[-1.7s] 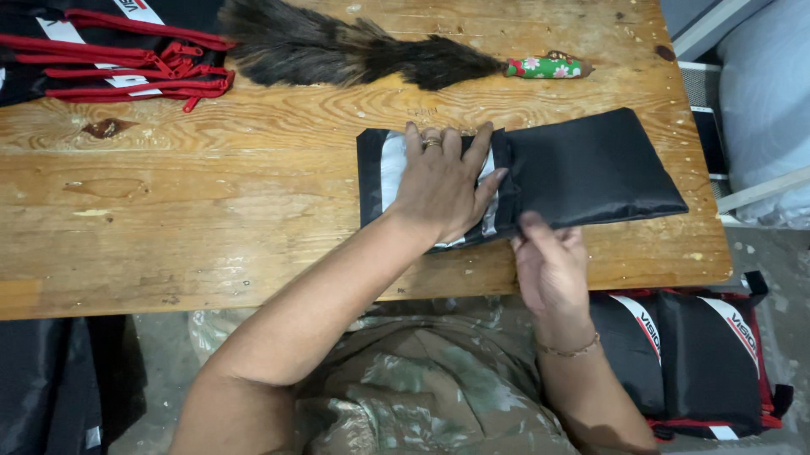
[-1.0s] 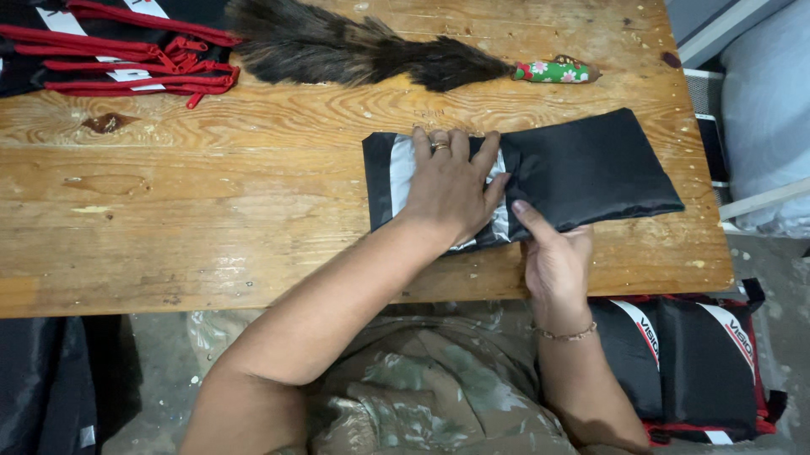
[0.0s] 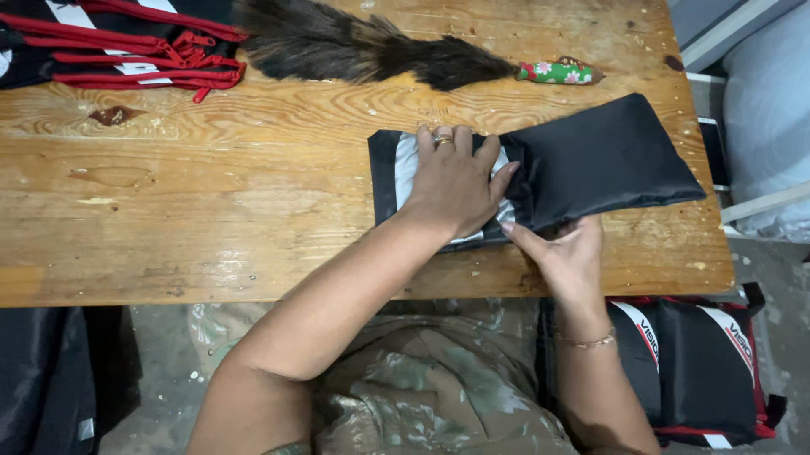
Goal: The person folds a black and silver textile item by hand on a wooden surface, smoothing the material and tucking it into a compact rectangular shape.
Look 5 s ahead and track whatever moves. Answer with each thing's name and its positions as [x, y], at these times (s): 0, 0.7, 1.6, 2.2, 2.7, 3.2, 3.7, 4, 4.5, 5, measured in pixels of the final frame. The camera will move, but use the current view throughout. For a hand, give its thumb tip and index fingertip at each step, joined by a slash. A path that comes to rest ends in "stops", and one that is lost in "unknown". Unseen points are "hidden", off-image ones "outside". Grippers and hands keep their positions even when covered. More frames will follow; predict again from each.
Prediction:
black and silver folded textile: [529, 177] [526, 171] [520, 168] [520, 168] [477, 185] [450, 184] [447, 191] [450, 193] [441, 192] [433, 104]
left hand: [515, 166]/[492, 141] [503, 192]/[494, 135] [507, 171]/[490, 138] [513, 171]/[492, 139] [475, 176]/[468, 101] [416, 56]/[472, 85] [438, 140]/[400, 130] [422, 155]/[385, 141] [434, 163]/[360, 156] [428, 128]/[391, 33]
right hand: [499, 224]/[545, 177] [520, 228]/[542, 198] [513, 222]/[538, 179] [518, 211]/[535, 191] [506, 228]/[536, 153] [500, 245]/[474, 179] [493, 243]/[459, 182] [497, 230]/[478, 177] [490, 238]/[471, 179] [494, 134]/[513, 58]

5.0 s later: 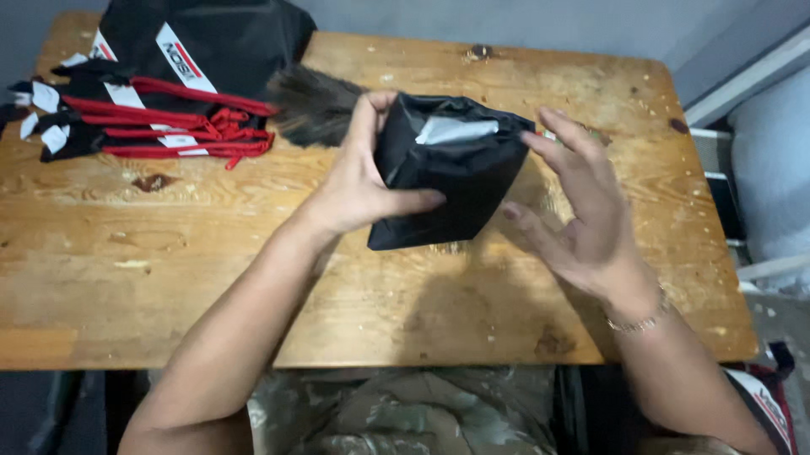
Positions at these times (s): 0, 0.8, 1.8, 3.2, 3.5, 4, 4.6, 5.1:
black and silver folded textile: [445, 171] [470, 158] [471, 177] [441, 198] [443, 198] [450, 184] [458, 175] [458, 176]
left hand: [440, 195]/[406, 103] [471, 221]/[412, 91] [442, 220]/[450, 167] [410, 147]/[387, 97] [408, 145]/[401, 113] [384, 127]/[385, 119] [414, 155]/[390, 181] [411, 169]/[394, 169]
right hand: [506, 205]/[526, 135] [470, 224]/[496, 161] [457, 223]/[476, 219] [469, 129]/[464, 157] [474, 143]/[515, 89] [485, 140]/[499, 130] [496, 130]/[503, 129] [490, 127]/[498, 121]

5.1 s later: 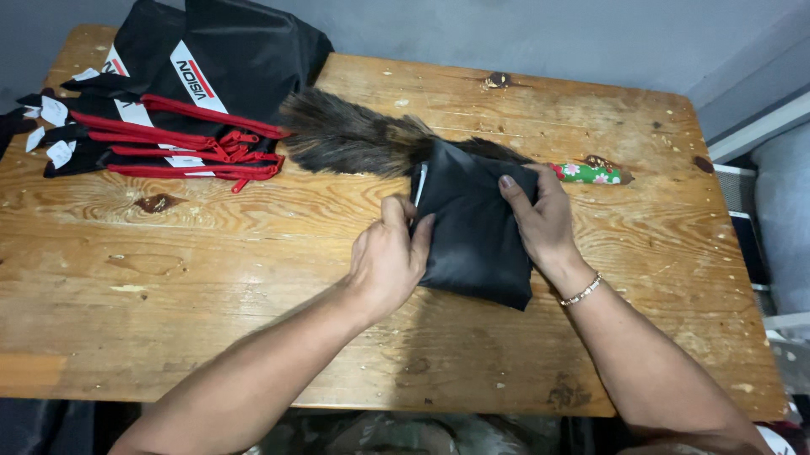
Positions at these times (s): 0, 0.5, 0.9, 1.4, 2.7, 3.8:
black and silver folded textile: [475, 225] [465, 233] [458, 258] [502, 274] [496, 227] [487, 231]
left hand: [428, 220]/[410, 219] [410, 176]/[388, 179] [449, 219]/[411, 177] [458, 278]/[449, 222] [464, 284]/[446, 200] [465, 253]/[432, 226]
right hand: [506, 176]/[514, 170] [499, 186]/[513, 168] [493, 224]/[506, 188] [498, 238]/[502, 188] [518, 279]/[546, 167] [549, 198]/[554, 214]

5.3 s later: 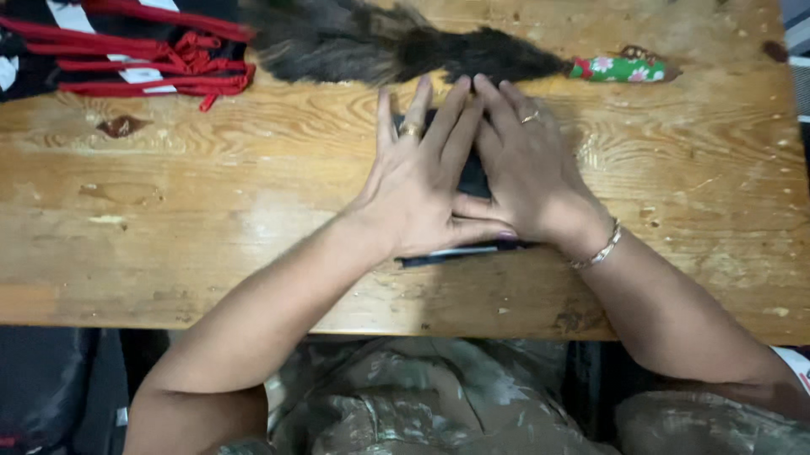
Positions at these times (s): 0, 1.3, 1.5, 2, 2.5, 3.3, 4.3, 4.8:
black and silver folded textile: [468, 183] [476, 175] [470, 177] [476, 158] [492, 115] [508, 140] [552, 167] [520, 165]
left hand: [510, 231]/[477, 97] [492, 197]/[492, 109] [501, 246]/[456, 129] [459, 133]/[376, 79] [467, 179]/[392, 74] [485, 201]/[443, 109] [482, 246]/[478, 141] [502, 231]/[481, 93]
right hand: [442, 206]/[463, 99] [407, 215]/[432, 106] [446, 151]/[490, 70] [497, 139]/[527, 72] [552, 164]/[580, 55] [522, 169]/[527, 119] [422, 233]/[467, 179] [537, 108]/[561, 73]

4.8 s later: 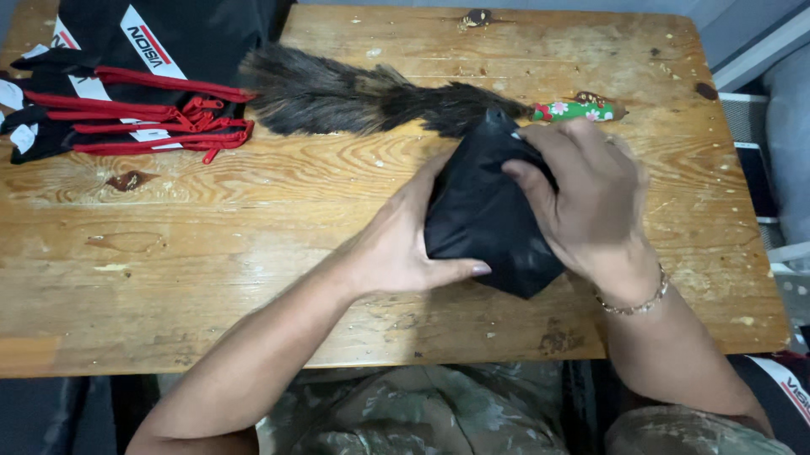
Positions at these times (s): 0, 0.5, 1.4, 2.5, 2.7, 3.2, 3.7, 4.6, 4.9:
black and silver folded textile: [496, 209] [476, 227] [485, 231] [484, 227] [474, 226] [465, 197] [476, 173] [435, 216] [431, 221]
left hand: [484, 267]/[459, 148] [461, 193]/[459, 155] [481, 242]/[461, 173] [448, 198]/[452, 195] [439, 174]/[407, 156] [449, 184]/[421, 155] [427, 212]/[404, 124] [352, 215]/[402, 154] [352, 158]/[391, 163]
right hand: [507, 161]/[525, 132] [483, 148]/[495, 161] [473, 139]/[484, 132] [438, 221]/[485, 151] [430, 235]/[480, 154] [519, 154]/[570, 112] [514, 216]/[549, 139] [443, 265]/[455, 243] [439, 269]/[429, 255]

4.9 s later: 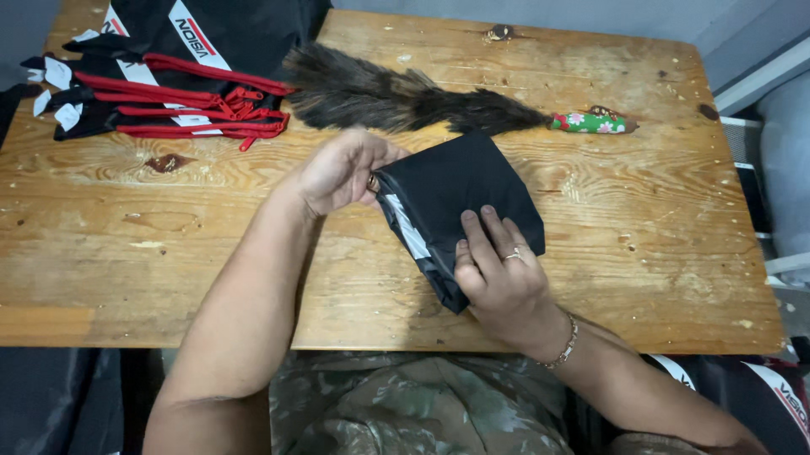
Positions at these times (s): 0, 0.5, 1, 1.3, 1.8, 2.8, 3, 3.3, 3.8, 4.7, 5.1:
black and silver folded textile: [458, 212] [446, 214] [448, 211] [464, 186] [447, 208] [461, 225] stops
feather duster with green floral handle: [445, 106] [445, 106] [445, 106] [445, 106] [445, 106] [445, 106] [445, 106] [439, 103] [496, 121] stops
black VISION pouch with red zipper: [224, 38] [224, 38] [224, 38] [224, 38] [224, 38] [224, 38] [224, 38] [224, 38] [224, 38] [243, 19] [385, 23]
left hand: [384, 151]/[417, 159] [429, 185]/[421, 165] [429, 206]/[426, 166] [421, 200]/[425, 132] [443, 157]/[414, 155] [284, 95]/[285, 78] [299, 106]/[299, 87] [283, 97]/[269, 55] [380, 114]/[383, 70] [288, 77]/[292, 53] [324, 43]/[321, 29]
right hand: [466, 255]/[458, 242] [434, 251]/[456, 170] [461, 182]/[505, 133] [504, 218]/[492, 159] [473, 226]/[466, 186] [443, 218]/[436, 163] [443, 216]/[436, 162] [445, 218]/[439, 164] [443, 217]/[437, 161] [446, 214]/[439, 159] [448, 234]/[441, 177]

